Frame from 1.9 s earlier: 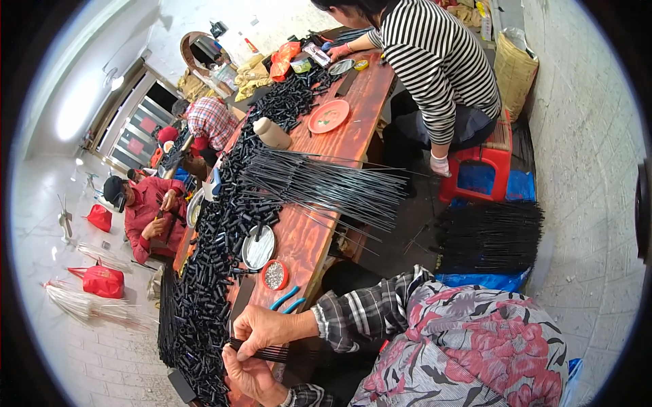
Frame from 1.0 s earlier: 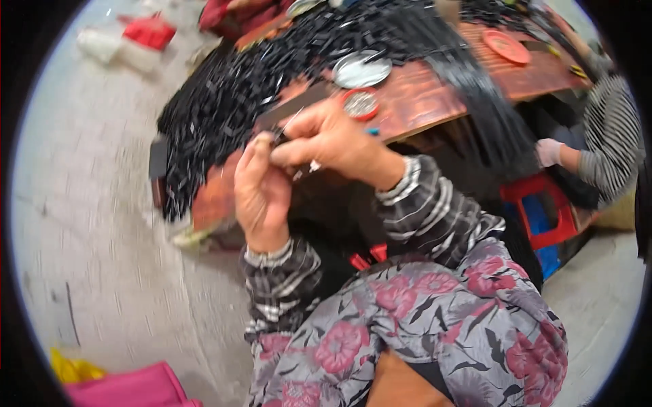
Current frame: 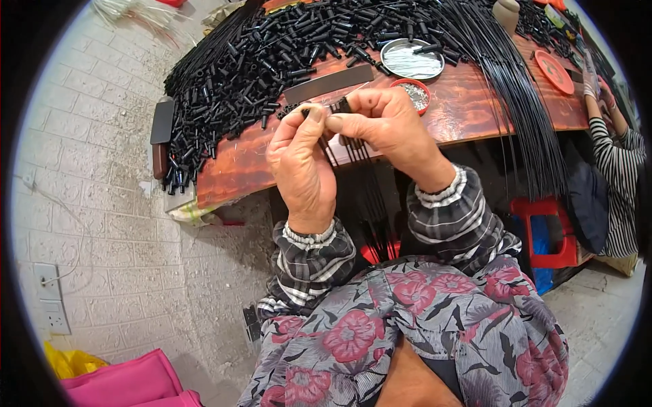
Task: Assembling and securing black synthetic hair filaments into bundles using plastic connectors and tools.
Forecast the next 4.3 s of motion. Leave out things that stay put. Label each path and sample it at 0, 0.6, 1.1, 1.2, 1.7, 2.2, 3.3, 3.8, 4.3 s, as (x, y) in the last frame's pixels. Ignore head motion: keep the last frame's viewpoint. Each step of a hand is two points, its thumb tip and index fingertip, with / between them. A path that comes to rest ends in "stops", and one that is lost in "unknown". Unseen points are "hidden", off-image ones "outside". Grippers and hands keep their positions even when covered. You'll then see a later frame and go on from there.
wire-threaded bundle of black rods: (364, 178) (378, 169) (377, 172) (373, 175) (347, 190) (333, 190) (333, 187) (331, 191) (331, 195)
black plastic ring connector: hidden hidden (300, 121) (298, 121) (261, 92) (280, 104) (281, 109) (282, 117) (276, 125)
left hand: (321, 121)/(323, 115) (302, 138)/(299, 130) (311, 133)/(303, 125) (306, 132)/(297, 124) (254, 100)/(271, 83) (271, 107)/(278, 98) (278, 125)/(289, 103) (274, 135)/(290, 111) (260, 143)/(285, 114)
right hand: (340, 122)/(356, 141) (382, 117)/(368, 110) (375, 123)/(362, 118) (371, 125)/(358, 120) (320, 162)/(311, 160) (297, 144)/(309, 156) (302, 137)/(324, 141) (295, 142)/(314, 152) (291, 154)/(321, 156)

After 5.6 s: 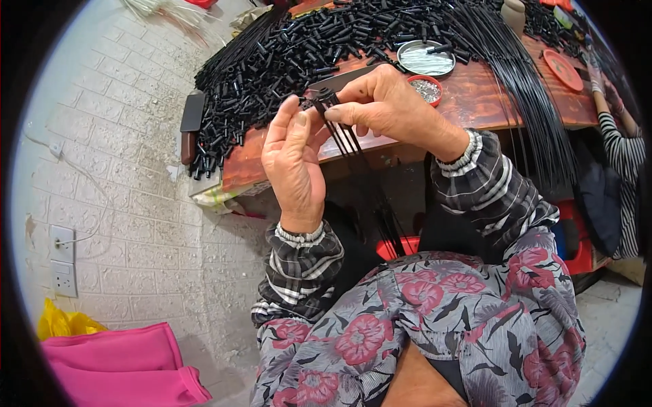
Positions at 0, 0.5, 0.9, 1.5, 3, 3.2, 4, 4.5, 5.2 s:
wire-threaded bundle of black rods: (362, 173) (373, 172) (381, 172) (362, 169) (350, 182) (343, 193) (326, 230) (365, 204) (355, 177)
black plastic ring connector: (325, 96) (340, 93) (348, 94) (320, 90) (343, 161) (336, 176) (307, 169) (287, 165) (328, 154)
blue-handled pliers: (417, 126) (417, 126) (417, 126) (417, 126) (417, 126) (417, 126) hidden hidden (387, 134)
left hand: (308, 125)/(303, 107) (338, 112)/(338, 109) (348, 118)/(345, 112) (337, 109)/(346, 92) (333, 170)/(368, 174) (321, 187)/(359, 181) (372, 138)/(387, 139) (263, 188)/(305, 181) (303, 158)/(352, 149)
right hand: (339, 120)/(347, 125) (356, 118)/(363, 125) (367, 118)/(368, 129) (359, 127)/(355, 157) (377, 164)/(369, 152) (376, 171)/(362, 157) (204, 249)/(182, 231) (346, 196)/(339, 180) (414, 157)/(410, 143)

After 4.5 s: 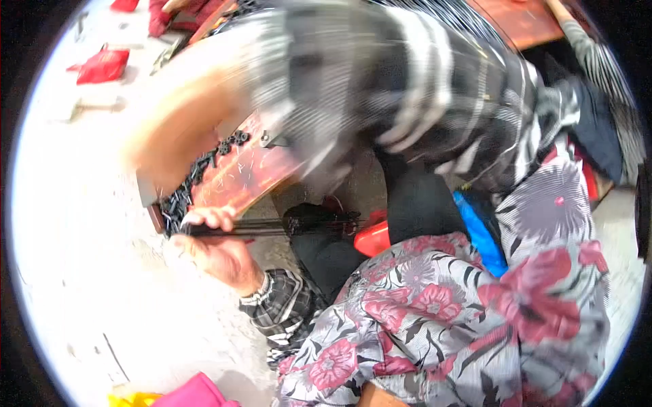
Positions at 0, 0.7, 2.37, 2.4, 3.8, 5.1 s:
wire-threaded bundle of black rods: (267, 228) (245, 211) hidden hidden hidden hidden
black plastic ring connector: (186, 230) (217, 202) (243, 234) (242, 236) (244, 238) (230, 227)
blue-handled pliers: hidden (275, 144) (278, 204) (276, 203) (302, 215) (267, 200)
left hand: (178, 255)/(204, 235) (200, 215)/(235, 186) (274, 239)/(261, 210) (270, 241)/(258, 213) (271, 251)/(266, 219) (206, 232)/(248, 208)
right hand: (246, 229)/(240, 214) (314, 152)/(305, 141) (319, 223)/(304, 200) (312, 218)/(293, 193) (351, 245)/(338, 224) (289, 196)/(292, 183)

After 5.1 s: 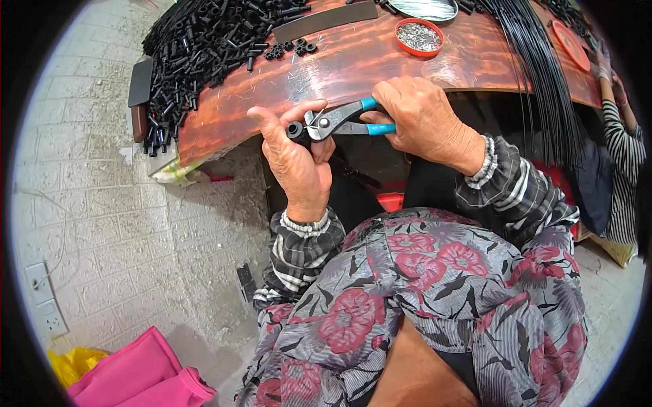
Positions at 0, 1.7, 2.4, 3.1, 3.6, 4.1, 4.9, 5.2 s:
wire-threaded bundle of black rods: hidden (366, 141) (411, 132) (419, 122) (440, 128) stops
black plastic ring connector: (295, 130) (332, 111) (379, 77) (375, 74) (398, 70) (406, 72) (410, 70) (412, 70)
blue-handled pliers: (354, 117) (409, 8) outside (467, 32) (458, 31) (468, 40) (485, 44) (486, 44)
left hand: (256, 127)/(330, 116) (324, 129)/(355, 127) (371, 86)/(394, 98) (415, 90)/(403, 88) (426, 86)/(415, 71) (382, 61)/(417, 54) (390, 58)/(431, 60) (395, 58)/(430, 61)
right hand: (378, 123)/(395, 110) (437, 32)/(434, 27) (450, 22)/(448, 17) (435, 75)/(437, 67) (445, 86)/(440, 76) (443, 73)/(445, 65) (447, 75)/(448, 74) (449, 77)/(450, 76)

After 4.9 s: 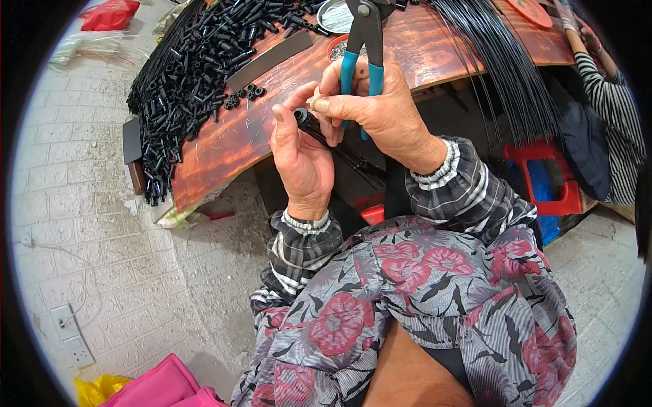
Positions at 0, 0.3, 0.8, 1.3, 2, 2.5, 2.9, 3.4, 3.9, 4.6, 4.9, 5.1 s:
wire-threaded bundle of black rods: (346, 155) (348, 156) (345, 160) (328, 176) (318, 196) (316, 197) (306, 203) (299, 202) (181, 257) hidden hidden hidden
black plastic ring connector: (302, 116) (304, 115) (303, 116) (274, 144) (268, 157) (270, 159) (261, 168) (252, 165) (106, 307) hidden hidden hidden
blue-handled pliers: (364, 59) (365, 59) (356, 63) (335, 96) (320, 133) (322, 142) (318, 146) (300, 148) (301, 87) (310, 94) stops
left hand: (275, 116)/(325, 95) (280, 114)/(326, 96) (279, 116)/(323, 94) (246, 135)/(305, 111) (240, 152)/(305, 136) (244, 154)/(306, 140) (233, 166)/(295, 148) (223, 163)/(286, 150) (101, 330)/(110, 298) (278, 258)/(272, 261) (264, 235)/(266, 233) (259, 199)/(262, 194)
right hand: (329, 111)/(332, 109) (332, 112)/(335, 109) (330, 119)/(329, 112) (353, 122)/(358, 113) (370, 122)/(340, 106) (358, 133)/(363, 125) (355, 151)/(359, 135) (338, 142)/(344, 134) (329, 103)/(338, 94) (459, 44)/(471, 34) (480, 25)/(484, 28) (466, 20)/(479, 24)

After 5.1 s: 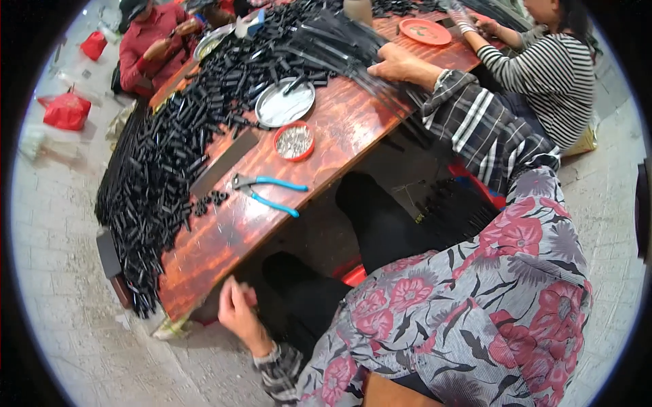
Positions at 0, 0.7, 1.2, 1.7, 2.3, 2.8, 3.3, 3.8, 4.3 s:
blue-handled pliers: (267, 191) (271, 182) (246, 193) stops
loose bunch of black rods: (375, 67) (410, 48) (335, 46) (193, 151) (144, 217) (150, 202) (192, 221) (189, 170) (214, 197)
left hand: (246, 292)/(247, 287) (320, 205)/(307, 196) (299, 216)/(285, 203) (267, 228)/(280, 211) (148, 201)/(148, 171) (161, 189)/(154, 148) (132, 186)/(160, 135) (126, 89)/(154, 60) (242, 204)/(251, 180)
right hand: (381, 78)/(392, 76) outside outside/(322, 3) (228, 159)/(245, 167) (265, 241)/(255, 226) (235, 220)/(221, 219) (260, 261)/(236, 259) (207, 200)/(201, 204) (290, 262)/(288, 256)

